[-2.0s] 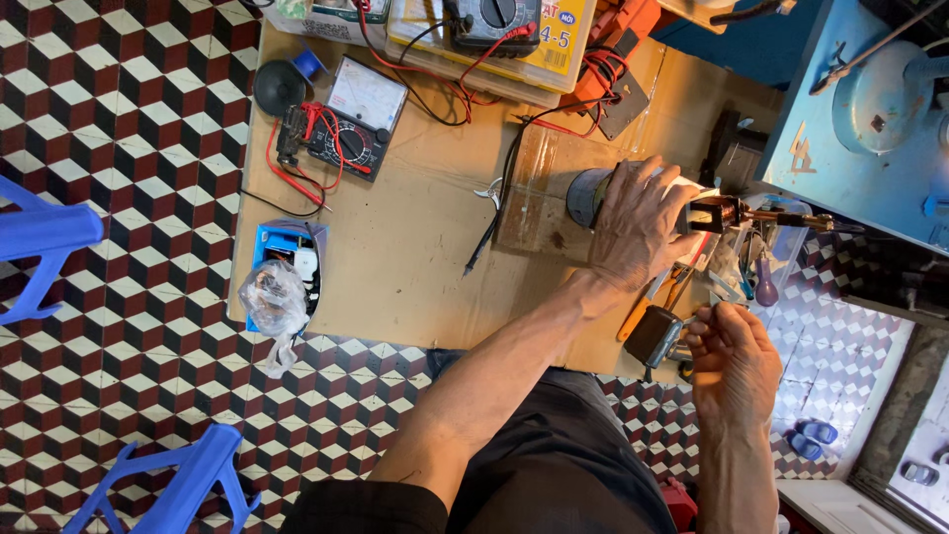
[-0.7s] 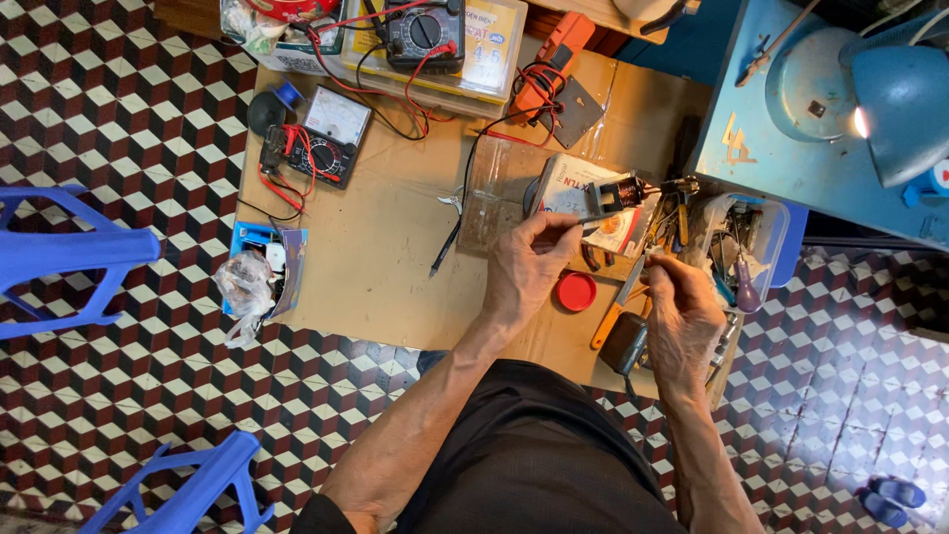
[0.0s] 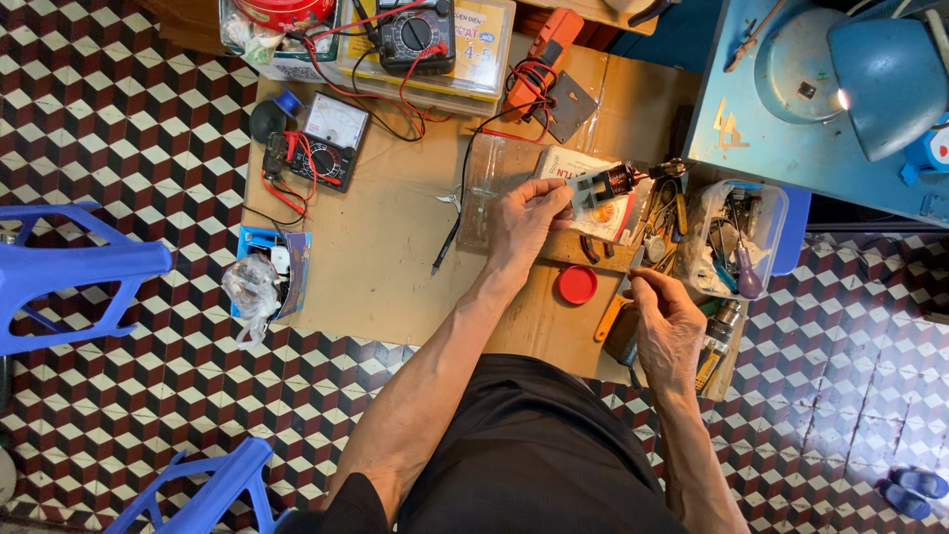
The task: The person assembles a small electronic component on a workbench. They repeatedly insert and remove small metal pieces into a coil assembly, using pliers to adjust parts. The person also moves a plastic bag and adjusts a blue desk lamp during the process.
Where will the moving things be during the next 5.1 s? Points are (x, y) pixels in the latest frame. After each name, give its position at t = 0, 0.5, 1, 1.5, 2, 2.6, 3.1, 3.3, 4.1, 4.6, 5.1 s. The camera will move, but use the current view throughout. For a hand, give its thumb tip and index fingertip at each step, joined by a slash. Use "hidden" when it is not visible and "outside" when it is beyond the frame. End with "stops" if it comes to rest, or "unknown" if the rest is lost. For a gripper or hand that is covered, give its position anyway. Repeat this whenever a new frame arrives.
copper coil assembly: (611, 184) (611, 184) (611, 184) (611, 184) (611, 184) (611, 184) (574, 199) (576, 198) (576, 203) (574, 205) (593, 211)
thin grey metal plate: (584, 191) (600, 159) (560, 205) (519, 211) (531, 204) (559, 201) (566, 203) (563, 203) (559, 203) hidden hidden
left hand: (566, 189)/(564, 186) (585, 148)/(584, 146) (552, 198)/(553, 191) (495, 213)/(495, 202) (519, 232)/(520, 216) (541, 222)/(538, 208) (552, 217)/(551, 215) (550, 219)/(549, 216) (550, 218)/(544, 191) (572, 225)/(581, 182) (602, 230)/(606, 183)
right hand: (641, 283)/(637, 270) (650, 257)/(646, 246) (584, 284)/(584, 273) (572, 290)/(573, 279) (561, 241)/(543, 245) (591, 265)/(581, 261) (609, 232)/(616, 195) (606, 227)/(603, 197) (586, 241)/(590, 214) (599, 242)/(596, 222) (744, 159)/(754, 147)

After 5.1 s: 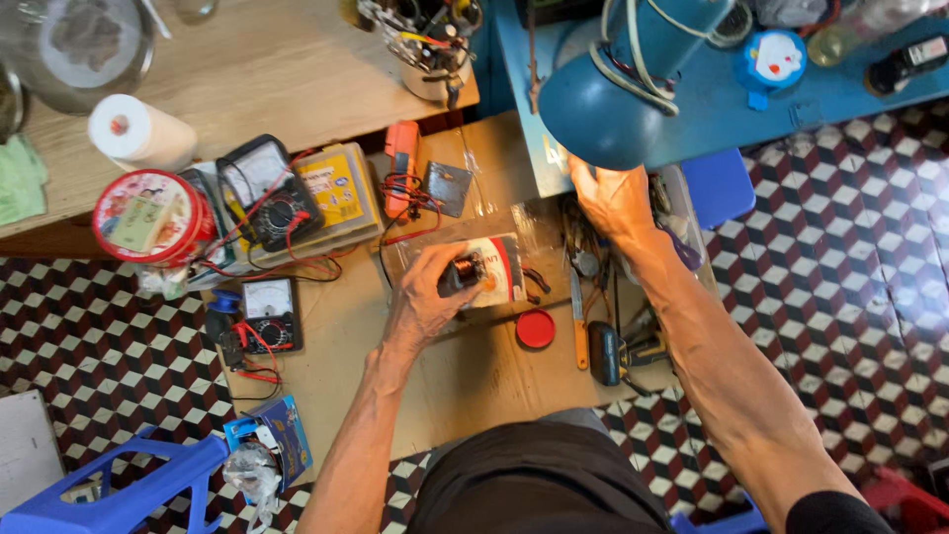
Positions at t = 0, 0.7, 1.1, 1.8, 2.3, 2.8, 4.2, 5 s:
large clear plastic bag: (793, 10) (793, 10) (793, 10) outside (841, 29) (818, 233) (706, 233) (746, 240)
left hand: (482, 285)/(463, 242) (416, 327)/(365, 275) (357, 335)/(338, 305) (391, 362)/(365, 357) (517, 367)/(516, 346) (678, 199)/(630, 179) (631, 201)/(640, 189) (723, 185)/(768, 101)
right hand: (578, 154)/(580, 138) (699, 346)/(696, 336) (754, 261)/(747, 246) outside unknown

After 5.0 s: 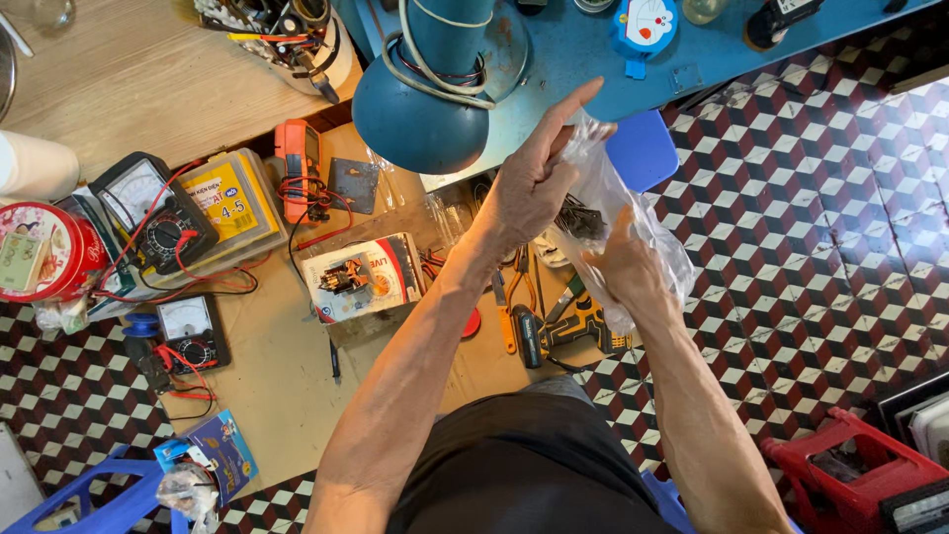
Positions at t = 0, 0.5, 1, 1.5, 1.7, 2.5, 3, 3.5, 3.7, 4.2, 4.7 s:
large clear plastic bag: (623, 223) (603, 235) (591, 221) (599, 213) (607, 209) (595, 212) (598, 197) (586, 198) (589, 207) stops
blue desk lamp: (427, 96) (427, 96) (427, 96) (443, 72) (444, 66) (459, 15) (449, 27) (449, 27) (448, 41) (370, 44) (339, 40)
bunch of grey E-shaped metal plates: hidden hidden hidden hidden hidden hidden hidden (619, 199) (639, 196) (687, 197) (593, 96)
left hand: (567, 174)/(592, 85) (513, 206)/(523, 149) (489, 166)/(463, 147) (460, 38)/outside outside (483, 4)/outside (465, 136)/(455, 127) (527, 38)/outside (489, 25)/outside (411, 31)/outside (431, 59)/outside
right hand: (583, 244)/(627, 196) (549, 195)/(570, 179) (521, 183)/(556, 135) (530, 182)/(544, 158) (535, 176)/(549, 156) (537, 186)/(554, 178) (555, 165)/(566, 165) (595, 189)/(596, 185) (621, 200)/(620, 190) (693, 204)/(690, 194) (608, 95)/(608, 86)

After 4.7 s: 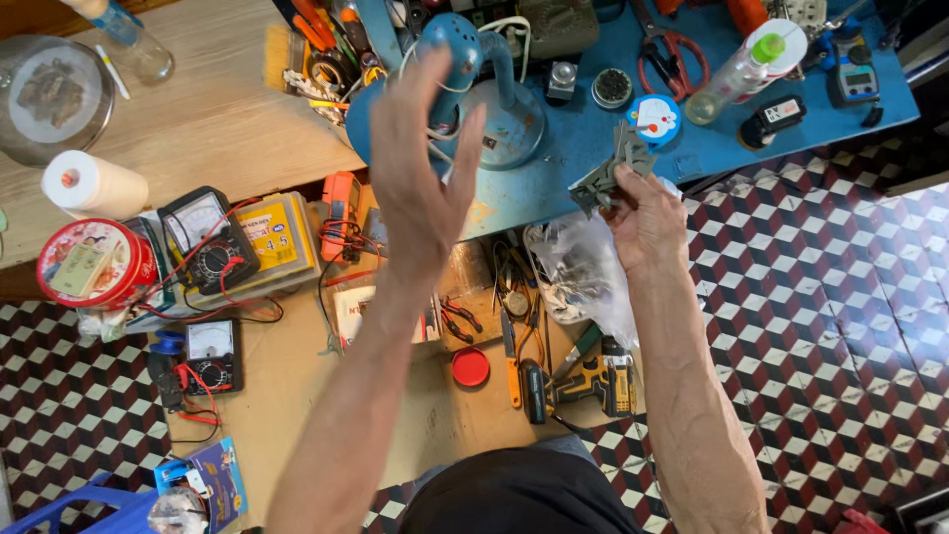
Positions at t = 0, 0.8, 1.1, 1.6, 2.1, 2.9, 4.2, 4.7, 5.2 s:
blue desk lamp: (408, 101) (408, 101) (408, 101) (408, 101) (408, 101) (450, 87) (441, 144) stops
bunch of grey E-shaped metal plates: (614, 171) (633, 188) (580, 181) (537, 168) stops
thin grey metal plate: hidden hidden hidden hidden hidden hidden (482, 275) (459, 294) (426, 309)
left hand: (489, 130)/(451, 83) (583, 115)/(582, 108) (543, 116)/(542, 102) (489, 312)/(491, 295) (441, 271)/(428, 240) (497, 109)/(414, 41) (486, 285)/(484, 270) (463, 307)/(455, 290) (366, 336)/(328, 305)
right hand: (627, 171)/(627, 164) (645, 179)/(648, 172) (585, 163)/(589, 162) (560, 164)/(555, 157) (534, 139)/(547, 114) (538, 126)/(545, 120) (495, 292)/(493, 284) (472, 306)/(472, 290) (438, 295)/(437, 292)

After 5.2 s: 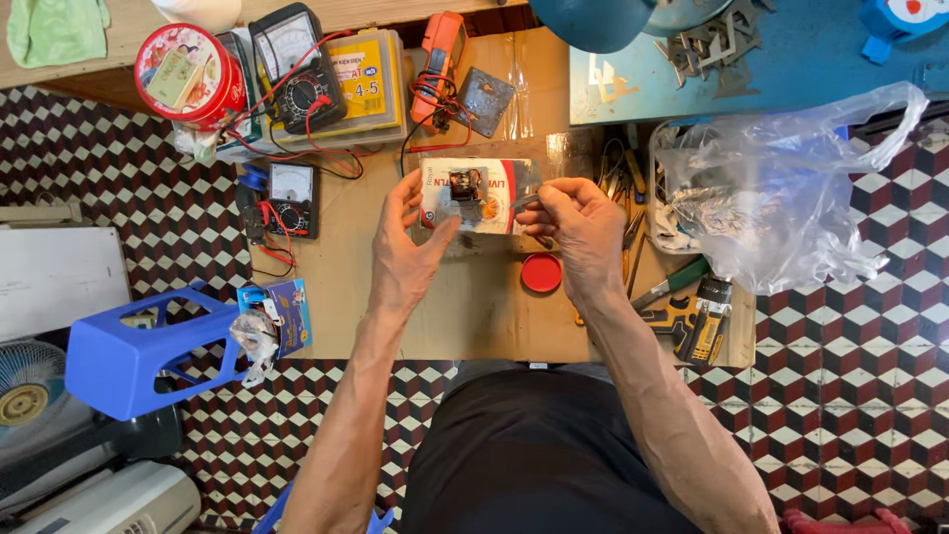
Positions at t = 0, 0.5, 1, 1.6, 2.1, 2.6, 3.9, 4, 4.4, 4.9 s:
thin grey metal plate: (528, 203) (534, 189) (548, 212) (537, 212) (564, 206) (567, 230) (534, 182) (520, 175) (500, 182) (489, 193)
left hand: (454, 219)/(418, 173) (450, 220)/(413, 158) (460, 210)/(441, 146) (458, 208)/(436, 159) (461, 208)/(440, 163) (451, 198)/(439, 158) (462, 214)/(451, 169) (459, 216)/(449, 169) (452, 224)/(454, 177) (459, 227)/(456, 180)
right hand: (546, 189)/(544, 185) (558, 182)/(549, 172) (563, 218)/(566, 204) (549, 224)/(557, 217) (571, 200)/(577, 195) (575, 216)/(581, 215) (535, 190)/(553, 171) (522, 182)/(535, 162) (499, 189)/(506, 172) (485, 185)/(486, 173)

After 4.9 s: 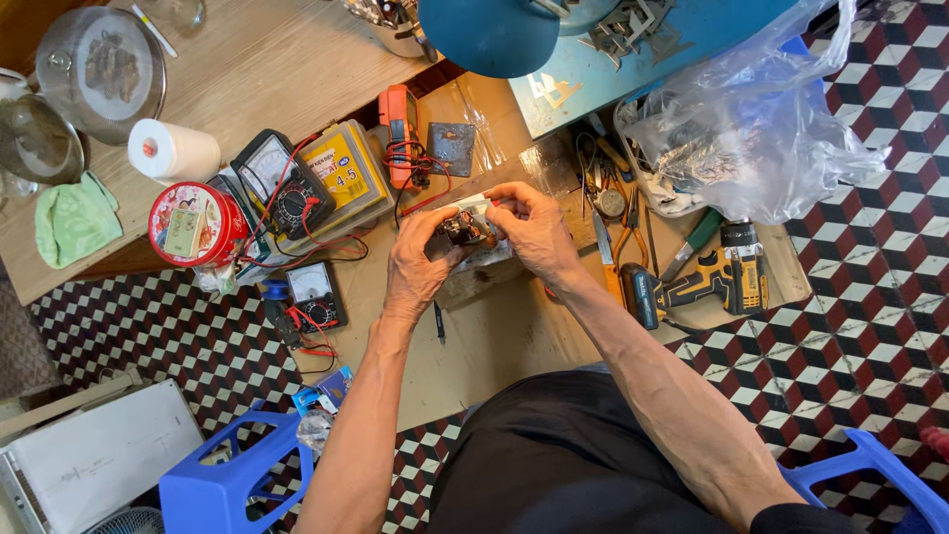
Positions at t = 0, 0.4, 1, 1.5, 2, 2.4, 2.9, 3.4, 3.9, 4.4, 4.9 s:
thin grey metal plate: (486, 208) (481, 208) (471, 211) (476, 222) (475, 229) (475, 230) hidden hidden hidden hidden hidden
thin grey metal plate: hidden hidden hidden hidden hidden hidden hidden hidden outside (566, 132) (572, 217)
left hand: (471, 251)/(452, 209) (470, 250)/(450, 205) (468, 251)/(447, 201) (467, 250)/(448, 202) (468, 248)/(444, 205) (466, 249)/(447, 213) (465, 248)/(445, 209) (438, 275)/(377, 236) (445, 283)/(399, 256) (533, 277)/(531, 258) (573, 229)/(582, 210)
right hand: (480, 202)/(478, 191) (477, 202)/(473, 193) (465, 206)/(460, 192) (482, 225)/(470, 211) (467, 219)/(472, 219) (468, 215)/(473, 219) (493, 190)/(494, 196) outside outside (575, 136)/(579, 134) (571, 240)/(574, 227)

